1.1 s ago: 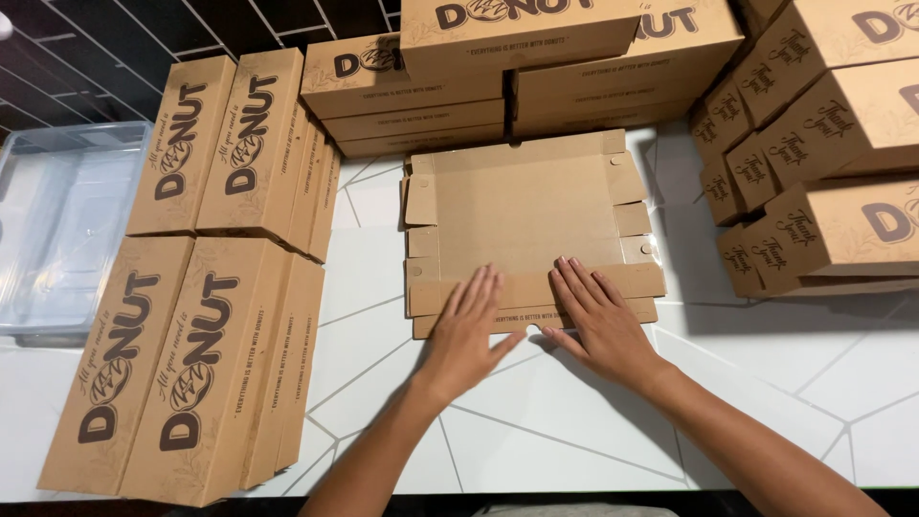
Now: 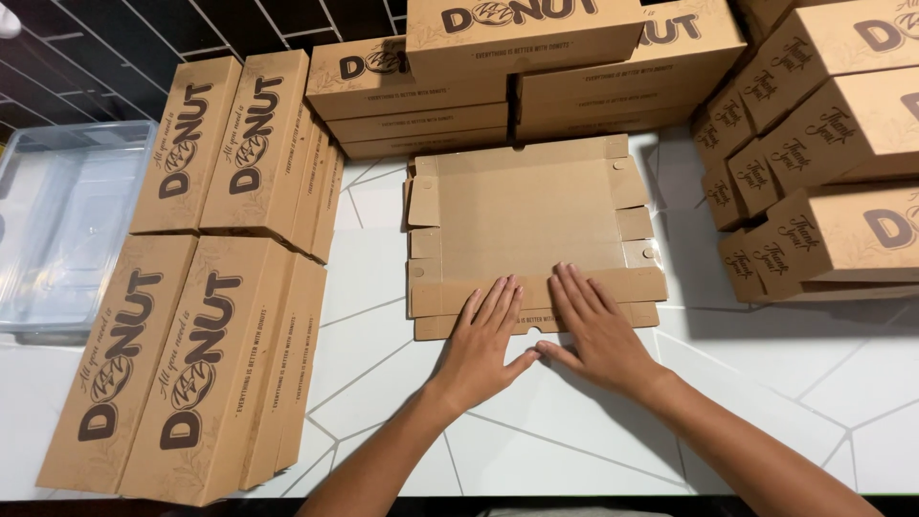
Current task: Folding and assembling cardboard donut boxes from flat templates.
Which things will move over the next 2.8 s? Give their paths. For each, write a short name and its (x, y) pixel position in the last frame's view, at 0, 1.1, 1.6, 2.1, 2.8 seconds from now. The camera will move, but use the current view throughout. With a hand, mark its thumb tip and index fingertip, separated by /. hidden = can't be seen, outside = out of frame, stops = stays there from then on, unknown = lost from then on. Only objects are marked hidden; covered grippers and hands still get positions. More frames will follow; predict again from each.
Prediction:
left hand: (539, 351)/(523, 290) (512, 319)/(483, 270) (503, 317)/(487, 271) (510, 321)/(497, 275) (507, 324)/(514, 284)
right hand: (536, 341)/(552, 279) (544, 326)/(556, 272) (551, 320)/(547, 275) (561, 311)/(565, 268) (530, 327)/(525, 282)

